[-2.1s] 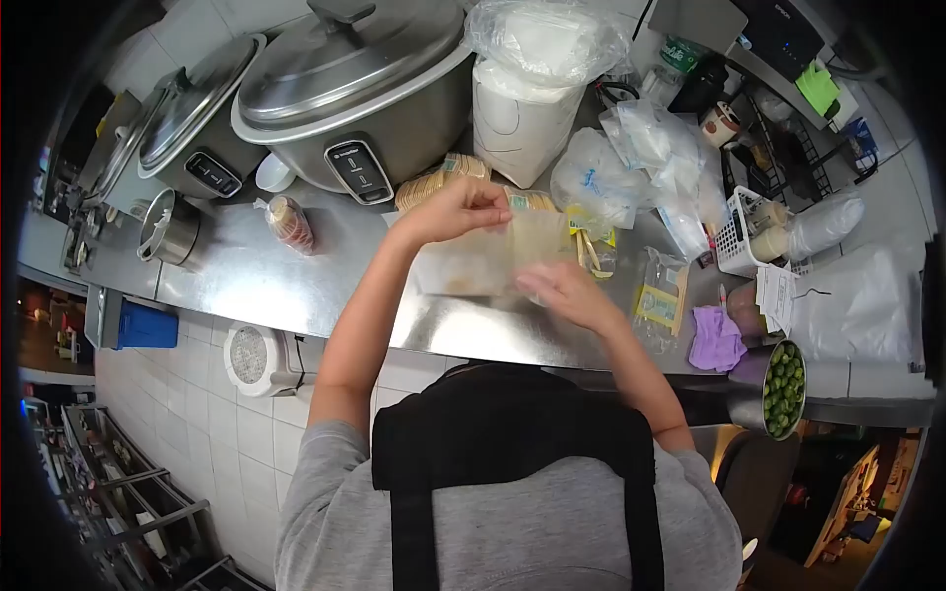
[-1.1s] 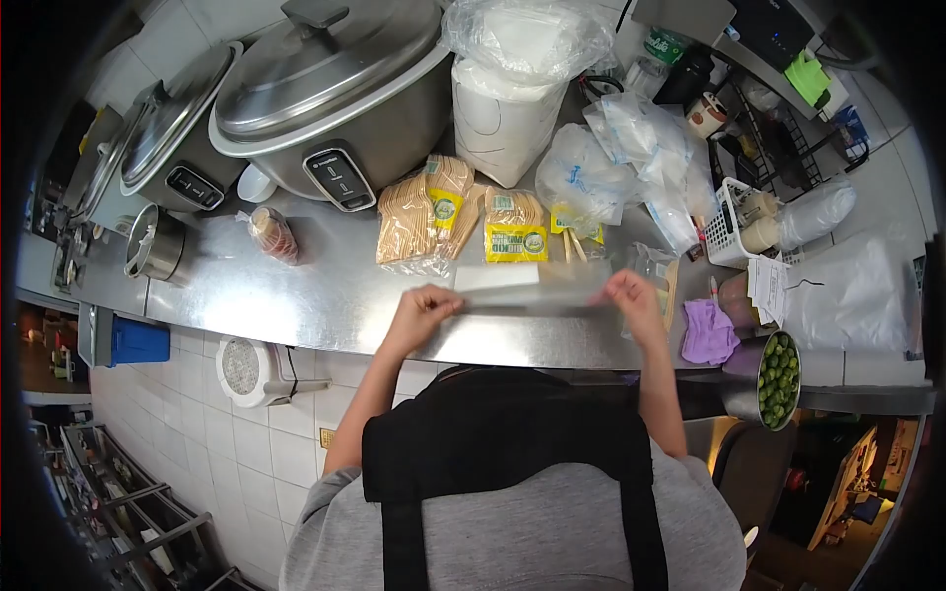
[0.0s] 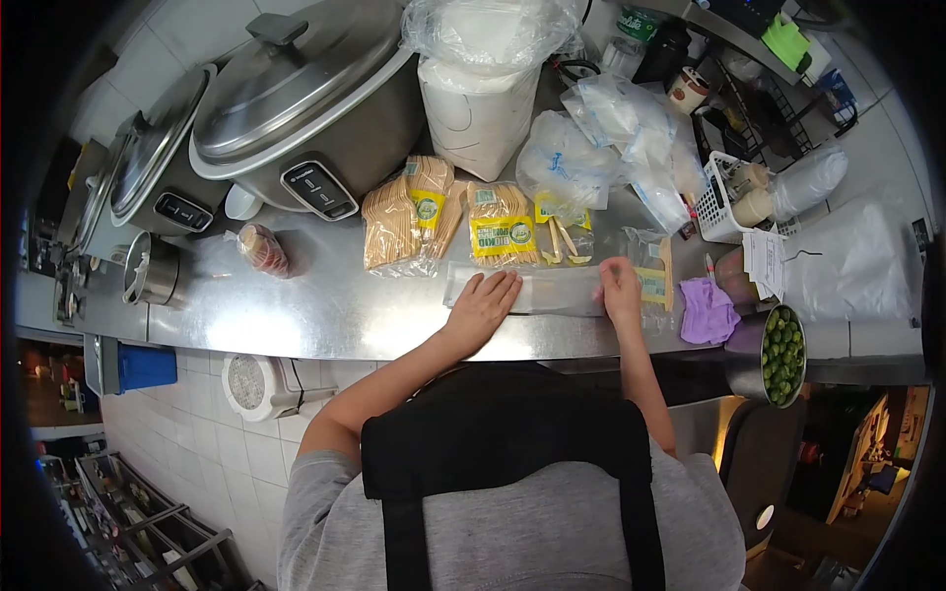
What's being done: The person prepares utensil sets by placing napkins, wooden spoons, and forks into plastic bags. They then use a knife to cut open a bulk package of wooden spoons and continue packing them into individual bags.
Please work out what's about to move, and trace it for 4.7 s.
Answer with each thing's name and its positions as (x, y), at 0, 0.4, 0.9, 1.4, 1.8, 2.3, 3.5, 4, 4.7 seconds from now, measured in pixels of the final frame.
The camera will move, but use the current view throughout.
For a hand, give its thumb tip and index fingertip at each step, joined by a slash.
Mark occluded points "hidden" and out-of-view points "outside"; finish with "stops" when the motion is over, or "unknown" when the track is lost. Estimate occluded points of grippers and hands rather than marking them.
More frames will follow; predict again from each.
clear plastic bag with napkin and utensils: (529, 291) (520, 302) (506, 263) (514, 249) (485, 283) (487, 294) (523, 265) (494, 264) (480, 259)
left hand: (499, 306)/(518, 277) (476, 308)/(485, 305) (487, 298)/(501, 293) (501, 278)/(516, 282) (477, 298)/(483, 285) (486, 325)/(481, 332) (505, 264)/(519, 274) (471, 268)/(479, 262) (459, 264)/(470, 261)
right hand: (602, 268)/(605, 271) (587, 260)/(589, 254) (528, 231)/(522, 221) (528, 230)/(523, 227) (517, 297)/(509, 280) (512, 313)/(513, 319) (559, 229)/(570, 232) (802, 23)/(794, 30) (802, 42)/(798, 50)

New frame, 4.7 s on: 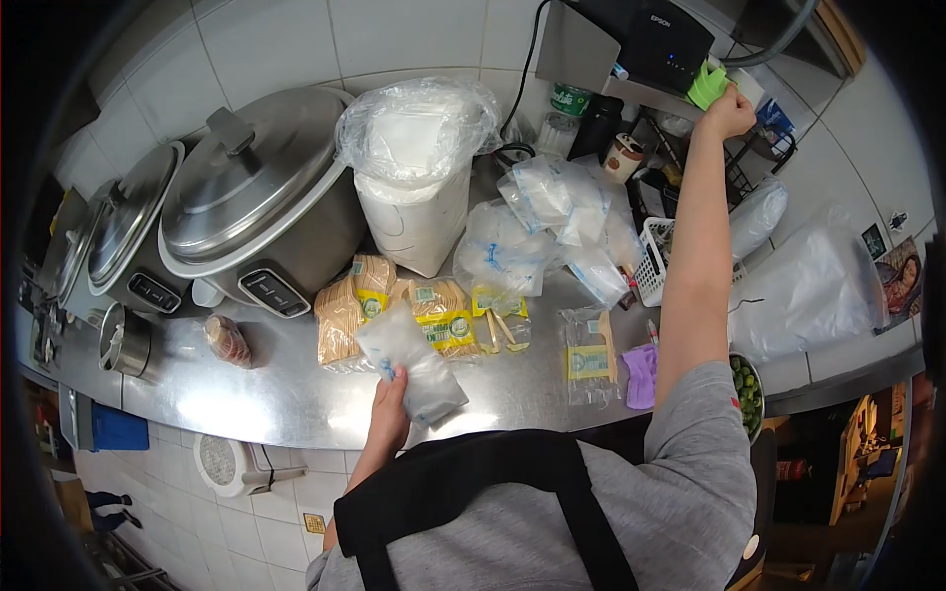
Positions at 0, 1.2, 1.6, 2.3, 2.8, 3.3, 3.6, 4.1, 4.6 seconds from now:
clear plastic bag with napkin and utensils: (412, 363) (423, 386) (426, 370) (589, 233) (584, 217) stops
clear plastic bag: hidden hidden hidden hidden hidden (476, 395) (538, 389) (538, 394) (498, 413)
left hand: (398, 366)/(410, 360) (402, 373)/(430, 376) (399, 367)/(409, 351) (398, 375)/(396, 351) (453, 387)/(461, 363) (457, 392)/(457, 363) (463, 383)/(472, 369) (502, 414)/(509, 385) (473, 391)/(483, 402)
right hand: (731, 85)/(728, 94) (408, 378)/(416, 319) (455, 389)/(447, 380) (592, 256)/(603, 222) (581, 280)/(591, 259) (499, 409)/(495, 399) (636, 371)/(646, 357) (586, 392)/(590, 383) (516, 385)/(530, 374)

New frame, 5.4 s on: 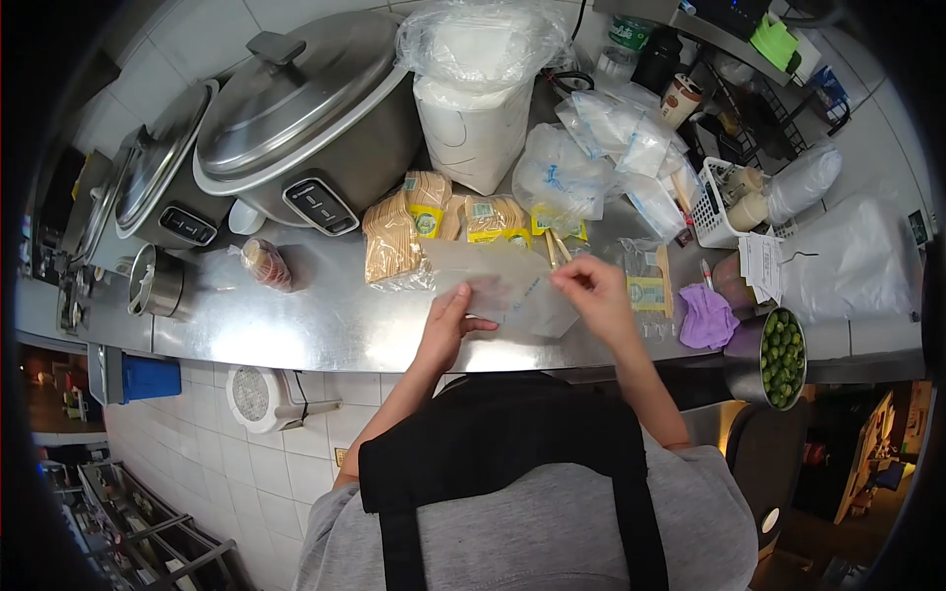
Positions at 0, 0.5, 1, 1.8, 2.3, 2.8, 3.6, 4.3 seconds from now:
clear plastic bag: (503, 288) (477, 307) (472, 317) (478, 318) (449, 229) (427, 280) (432, 276) (419, 267)
left hand: (465, 282)/(490, 278) (446, 296)/(472, 295) (468, 302)/(447, 297) (467, 292)/(469, 279) (391, 255)/(420, 226) (433, 347)/(450, 305) (460, 332)/(448, 288) (454, 332)/(441, 291)
right hand: (557, 285)/(556, 283) (514, 280)/(507, 284) (466, 307)/(484, 298) (487, 297)/(495, 291) (510, 251)/(495, 232) (499, 288)/(500, 277) (493, 36)/(488, 29) (487, 36)/(489, 31)

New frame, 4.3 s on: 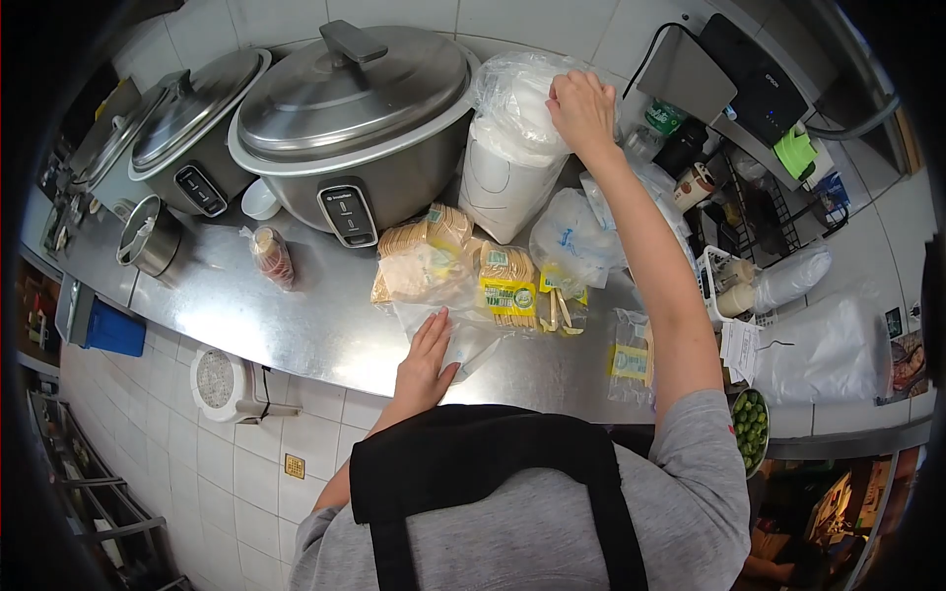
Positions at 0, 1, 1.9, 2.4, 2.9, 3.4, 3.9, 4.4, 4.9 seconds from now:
clear plastic bag: (436, 300) (477, 276) (458, 336) (450, 348) (448, 350) (456, 352) (444, 352) stops
white napkin: hidden (531, 344) (437, 344) (422, 360) (417, 367) (425, 368) stops
wooden spoon: (563, 309) (563, 309) (563, 309) (563, 309) (563, 309) (563, 309) (565, 318) (508, 349) (508, 363)
wooden fork: (650, 351) (650, 351) (650, 351) (650, 351) (650, 351) (650, 351) (650, 351) (650, 351) (650, 329)
nearly empty fork package with yellow label: (631, 358) (631, 358) (631, 358) (631, 358) (631, 358) (631, 358) (631, 358) (631, 358) (633, 336)
left hand: (455, 368)/(452, 327) (485, 326)/(516, 288) (509, 425)/(516, 370) (505, 422)/(510, 369) (406, 381)/(409, 373) (423, 382)/(420, 352) (501, 362)/(508, 346) (513, 328)/(529, 329) (506, 328)/(533, 339)
right hand: (553, 98)/(556, 94) (536, 349)/(527, 328) (467, 348)/(451, 343) (442, 350)/(436, 334) (422, 356)/(422, 340) (535, 365)/(537, 368) (571, 341)/(576, 347) (561, 381)/(563, 383) (643, 381)/(645, 375)

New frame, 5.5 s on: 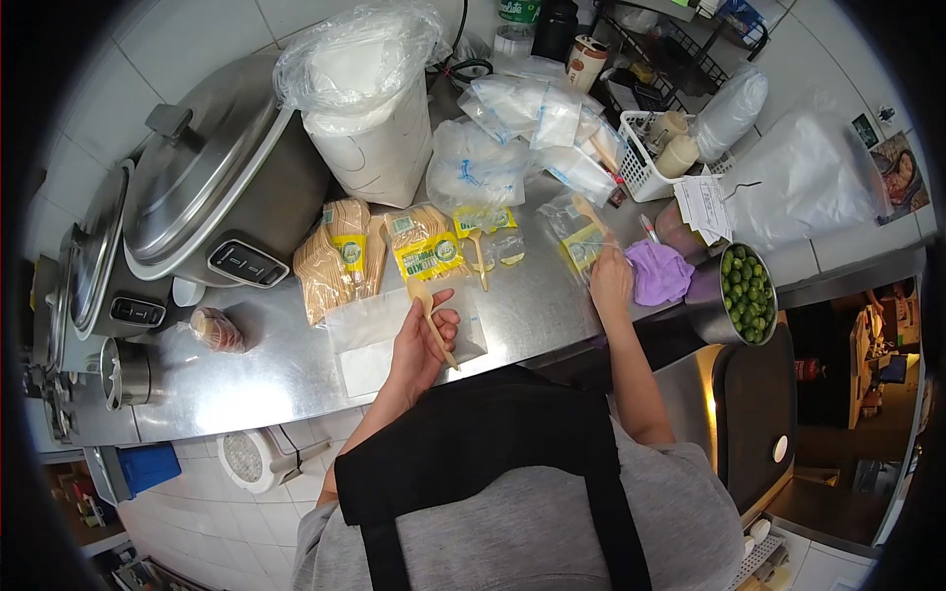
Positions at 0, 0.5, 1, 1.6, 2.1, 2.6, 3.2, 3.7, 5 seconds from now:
clear plastic bag: (399, 337) (399, 337) (399, 337) (399, 337) (399, 337) (399, 337) (409, 332) (400, 315) (398, 273)
wooden spoon: (435, 325) (435, 320) (431, 308) (407, 307) (383, 319) (399, 326) (472, 322) (408, 336) (389, 263)
wooden fork: (593, 219) (588, 221) (609, 213) (401, 311) (386, 321) (405, 327) (477, 324) (414, 335) hidden
nearly empty fork package with yellow label: (581, 241) (583, 236) (576, 219) (541, 248) stops
left hand: (417, 297)/(450, 292) (419, 296)/(449, 287) (412, 287)/(444, 276) (369, 290)/(407, 270) (360, 283)/(379, 292) (329, 284)/(348, 291) (424, 282)/(436, 271) (422, 267)/(417, 267) (337, 248)/(343, 253)
right hand: (601, 255)/(604, 237) (612, 234)/(619, 236) (640, 210)/(647, 210) (456, 313)/(453, 313) (429, 341)/(415, 323) (432, 337)/(413, 322) (503, 325)/(498, 327) (449, 322)/(455, 326) (483, 266)/(480, 256)

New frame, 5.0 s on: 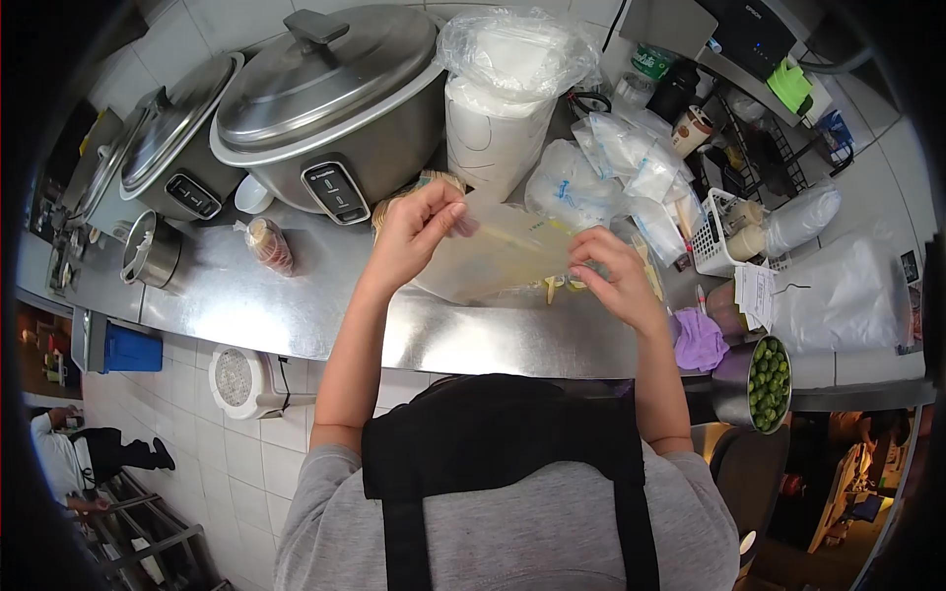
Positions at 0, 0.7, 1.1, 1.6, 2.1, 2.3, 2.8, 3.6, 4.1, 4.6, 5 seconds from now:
clear plastic bag: (495, 254) (536, 261) (536, 271) (537, 329) (539, 324) (538, 321) (537, 318) (505, 285) (515, 231) (486, 305) (489, 319)
white napkin: hidden hidden hidden (517, 314) (535, 308) (508, 302) (499, 306) (473, 318) (484, 255) (479, 280) (484, 310)
wooden spoon: (506, 239) (511, 274) (513, 291) hidden hidden hidden hidden (489, 331) (508, 272) hidden hidden
left hand: (463, 206)/(463, 214) (528, 227)/(522, 226) (459, 268)/(461, 260) (477, 329)/(472, 333) (489, 323)/(497, 305) (515, 345)/(535, 322) (511, 323)/(521, 314) (466, 313)/(481, 317) (478, 288)/(490, 283) (475, 345)/(478, 342) (449, 307)/(478, 332)
right hand: (578, 275)/(579, 266) (576, 232)/(586, 202) (623, 246)/(625, 246) (603, 328)/(602, 333) (606, 315)/(606, 326) (606, 313)/(606, 323) (551, 324)/(552, 310) (598, 211)/(584, 225) (526, 243)/(523, 237) (506, 340)/(508, 334) (511, 315)/(511, 323)

